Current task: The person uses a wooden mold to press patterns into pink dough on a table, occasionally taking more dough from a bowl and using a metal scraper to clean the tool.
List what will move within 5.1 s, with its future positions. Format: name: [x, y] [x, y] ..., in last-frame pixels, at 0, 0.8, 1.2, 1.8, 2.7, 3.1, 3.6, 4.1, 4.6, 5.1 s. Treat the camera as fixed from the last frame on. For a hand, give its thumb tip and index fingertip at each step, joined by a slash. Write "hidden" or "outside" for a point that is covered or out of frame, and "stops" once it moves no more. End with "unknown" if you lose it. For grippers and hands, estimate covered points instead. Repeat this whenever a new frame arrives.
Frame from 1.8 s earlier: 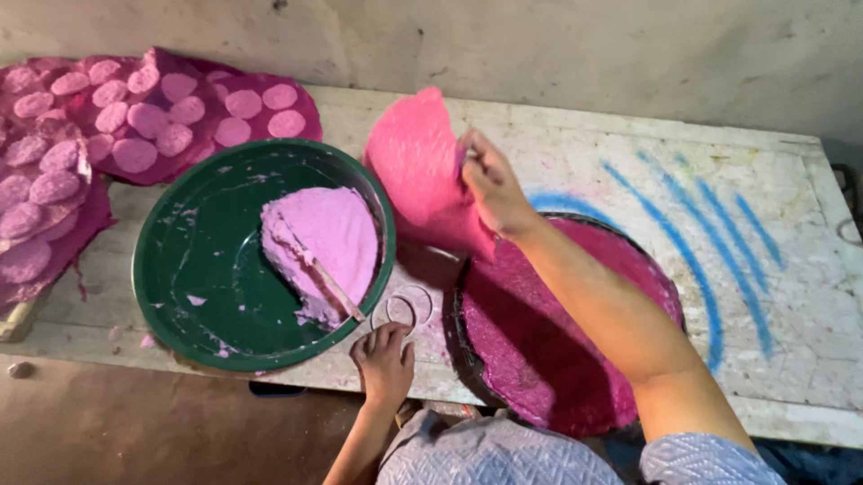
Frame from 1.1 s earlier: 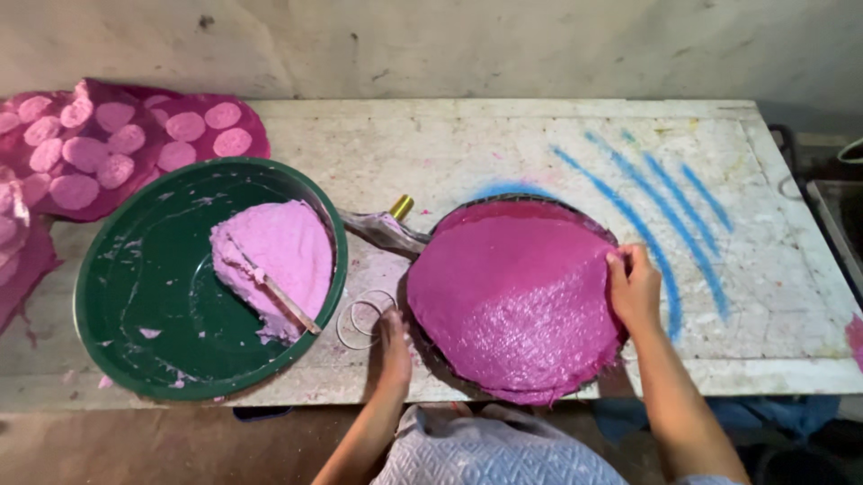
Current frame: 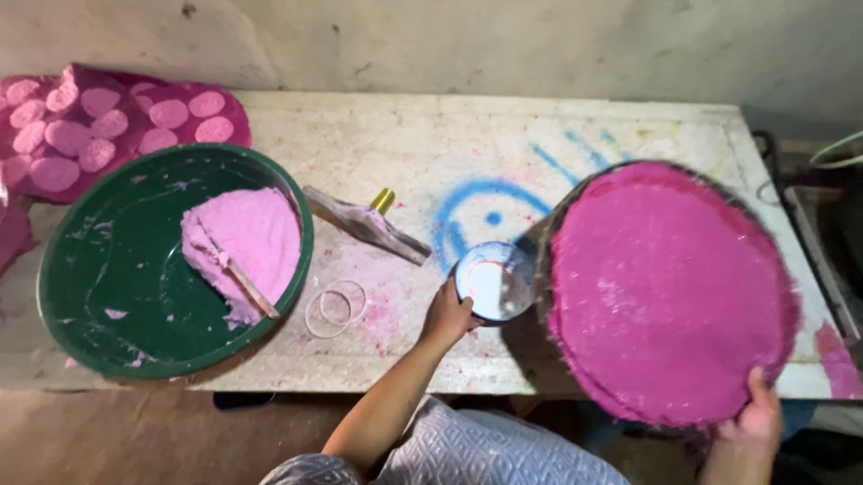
round pink cloth sheet: [670, 296] [508, 295] [453, 285] [453, 285] [468, 278] [458, 262] stops
round dark woven tray: [663, 294] [502, 294] [455, 287] [455, 287] [464, 279] [456, 262] stops
wooden mold with brass barrel: [368, 221] [368, 221] [361, 213] [347, 118] [628, 262] [572, 236] [564, 227] [229, 376] [95, 460] [84, 340]
wooden plunger with white peg: [364, 229] [364, 229] [354, 221] [359, 106] [651, 266] [595, 236] [586, 225] [304, 368] [142, 420] [93, 279]
thin white ring: [328, 314] [328, 314] [328, 314] [328, 314] [328, 314] [330, 308] [410, 288] [408, 303] stops
left hand: [473, 296]/[460, 272] [427, 308]/[409, 292] [358, 335]/[350, 314] [351, 333]/[345, 313] [396, 309]/[404, 302] [355, 326]/[344, 310] [398, 316]/[400, 307] [256, 367]/[272, 318] [164, 406]/[189, 393] [101, 374]/[126, 362]
right hand: [756, 364]/[753, 340] [619, 236]/[647, 224] [384, 233]/[390, 214] [382, 129]/[371, 146] [631, 306]/[625, 302] [582, 282]/[576, 278] [580, 288]/[560, 279] [345, 382]/[328, 331] [145, 408]/[202, 390] [129, 234]/[88, 201]

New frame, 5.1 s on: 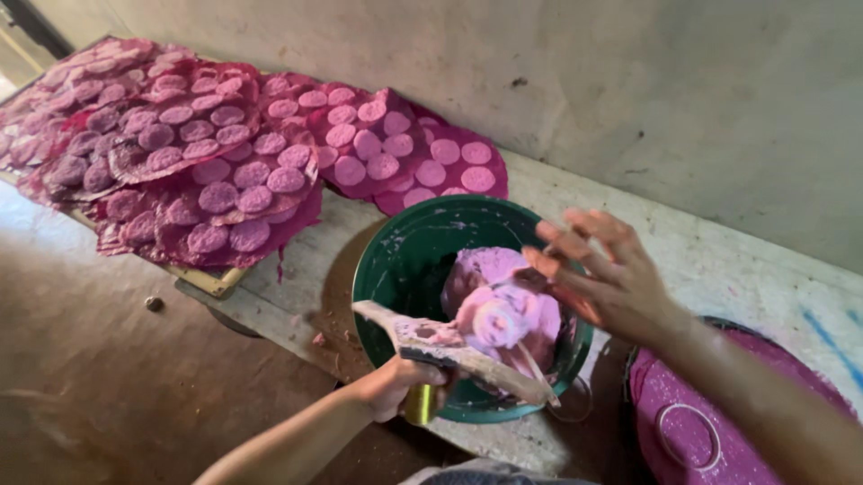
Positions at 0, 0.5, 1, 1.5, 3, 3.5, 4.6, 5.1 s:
wooden mold with brass barrel: [431, 344] [356, 341] [384, 358] [438, 322] [435, 325] [424, 331] [450, 338] [392, 316]
wooden plunger with white peg: [502, 313] [404, 277] [448, 308] [441, 246] [437, 242] [426, 247] [478, 268] [399, 254]
wooden-handled metal scraper: [531, 364] [556, 306] [541, 284] [533, 328] [521, 295] [518, 274] [515, 340] [497, 325]
left hand: [436, 381]/[449, 376] [376, 370]/[384, 349] [394, 397]/[414, 371] [464, 342]/[464, 323] [469, 345]/[406, 259] [454, 356]/[416, 278] [471, 328]/[459, 290] [431, 316]/[407, 283]
right hand: [560, 292]/[557, 258] [582, 330]/[583, 319] [585, 298]/[555, 275] [537, 331]/[532, 323] [553, 329]/[532, 298] [575, 298]/[552, 285] [548, 341]/[544, 355] [553, 348]/[528, 319]

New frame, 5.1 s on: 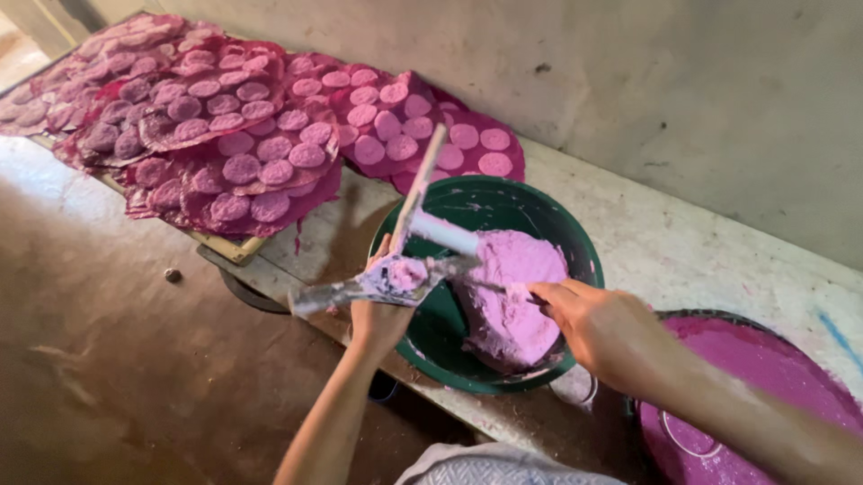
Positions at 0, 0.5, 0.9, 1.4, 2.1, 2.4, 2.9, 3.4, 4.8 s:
wooden mold with brass barrel: [398, 279] [438, 264] [444, 269] [422, 281] [391, 281] [396, 280] [396, 281] [404, 276] [424, 267]
wooden plunger with white peg: [407, 220] [422, 187] [434, 190] [448, 217] [388, 219] [393, 219] [394, 223] [413, 217] [454, 201]
wooden-handled metal scraper: [499, 288] [487, 278] [492, 281] [496, 292] [502, 364] [530, 381] [525, 354] [520, 324] [471, 285]
left hand: [435, 281]/[414, 248] [442, 269]/[434, 241] [441, 266]/[441, 233] [427, 267]/[411, 237] [417, 273]/[398, 252] [420, 276]/[403, 257] [420, 277]/[406, 259] [426, 278]/[413, 258] [449, 261]/[434, 223]
right hand: [552, 313]/[530, 285] [513, 311]/[504, 292] [512, 316]/[498, 312] [546, 307]/[527, 304] [510, 377]/[523, 372] [566, 400]/[571, 400] [471, 312]/[481, 312] [561, 327]/[545, 330] [505, 328]/[492, 299]

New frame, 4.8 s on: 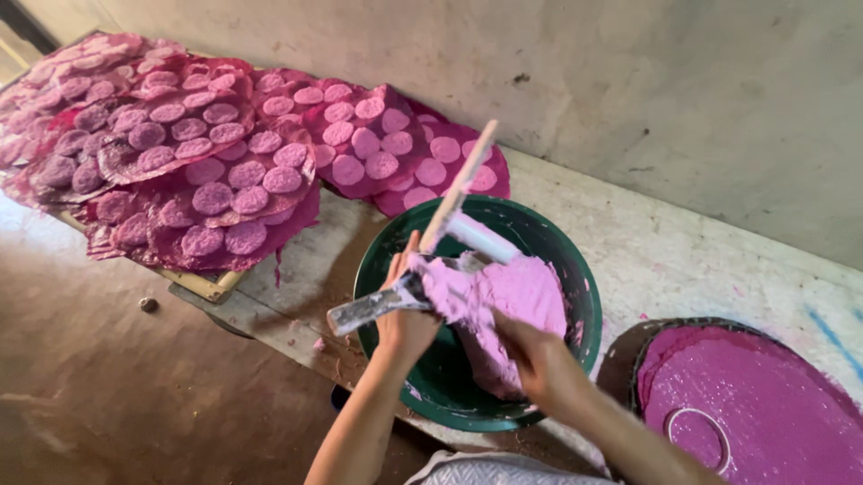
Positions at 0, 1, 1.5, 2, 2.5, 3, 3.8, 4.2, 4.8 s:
wooden mold with brass barrel: [418, 287] [409, 286] [650, 416] [786, 484] [834, 463] [759, 422] [746, 414] [751, 406] [752, 409]
wooden plunger with white peg: [445, 216] [456, 213] outside outside outside [785, 408] [773, 405] [782, 398] [782, 407]
wooden-handled metal scraper: [469, 304] [535, 300] [587, 297] stops
left hand: [443, 279]/[426, 240] [444, 310]/[436, 278] [678, 464]/[685, 411] outside [743, 331]/[828, 328] [660, 304]/[690, 323] [662, 299]/[686, 320] [670, 297]/[695, 314] [673, 327]/[687, 354]
right hand: [507, 346]/[492, 316] [533, 302]/[540, 291] outside/[859, 337] outside outside [840, 441]/outside [817, 443]/[798, 482] [826, 431]/[812, 469] [835, 447]/[816, 475]

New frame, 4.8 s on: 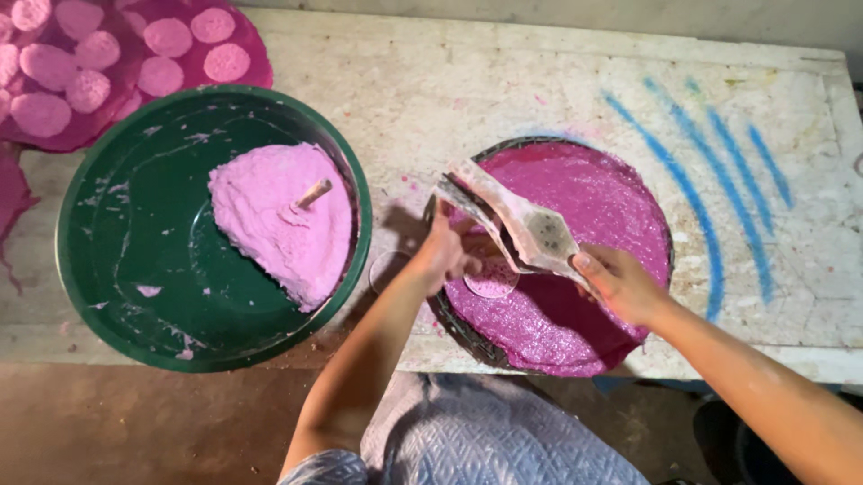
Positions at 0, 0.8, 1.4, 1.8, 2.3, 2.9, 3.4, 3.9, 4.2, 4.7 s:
wooden mold with brass barrel: [519, 245] [661, 241] [680, 251] [612, 246] [512, 219] [519, 209] [552, 208] [433, 458] outside [153, 396]
wooden plunger with white peg: [542, 234] [703, 254] [720, 269] [656, 254] [524, 201] [531, 193] [574, 195] [542, 464] outside [232, 323]
thin white ring: [491, 272] [491, 272] [503, 237] [504, 234] [509, 244] stops
left hand: [437, 192]/[476, 208] [454, 272]/[421, 235] [515, 275]/[489, 194] [520, 226]/[494, 171] [422, 138]/[435, 157] [440, 135]/[448, 154] [475, 139]/[491, 147] [462, 462]/[491, 449] [338, 469]/[373, 440] [140, 435]/[195, 396]
right hand: [577, 257]/[576, 283] [722, 305]/[652, 271] [741, 330]/[678, 267] [691, 300]/[626, 305] [561, 211]/[566, 241] [564, 207]/[577, 225] [614, 207]/[618, 234] outside/[535, 368] outside [261, 244]/[219, 251]

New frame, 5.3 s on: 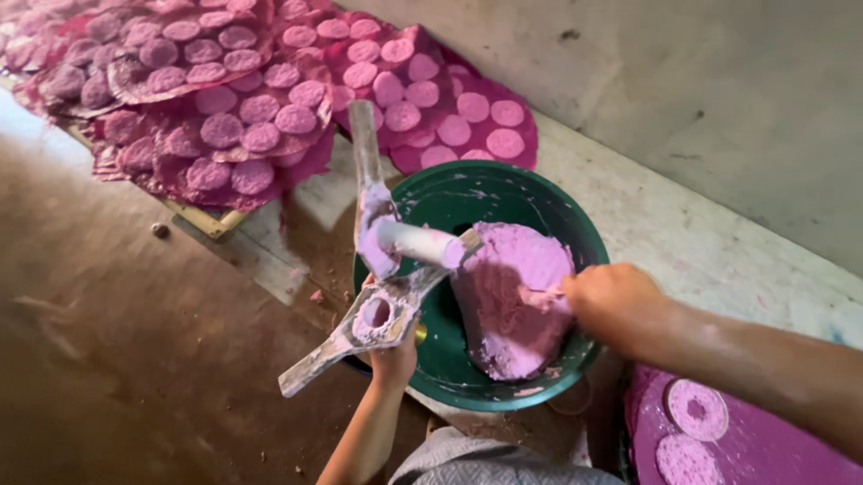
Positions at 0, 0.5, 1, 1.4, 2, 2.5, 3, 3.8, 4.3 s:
wooden mold with brass barrel: [379, 317] [382, 322] [386, 306] [478, 319] [437, 288] [430, 289] [453, 304] [427, 272] [438, 255]
wooden plunger with white peg: [378, 232] [376, 238] [399, 225] [520, 258] [484, 229] [462, 227] [504, 249] [462, 184] [447, 162]
wooden-handled metal scraper: [550, 294] [506, 262] [568, 366] [545, 293] [481, 294] [497, 305] [491, 318] [477, 246] [489, 267]
left hand: [417, 305]/[390, 273] [419, 315]/[408, 293] [422, 296]/[393, 257] [484, 324]/[487, 289] [479, 296]/[463, 260] [461, 297]/[445, 246] [471, 315]/[472, 278] [443, 266]/[431, 228] [454, 250]/[433, 224]
right hand: [581, 301]/[579, 294] [559, 278]/[513, 265] [635, 374]/[587, 358] [588, 313]/[566, 304] [560, 335]/[547, 304] [587, 347]/[554, 320] [528, 339]/[522, 328] [525, 305]/[502, 269] [522, 315]/[519, 288]

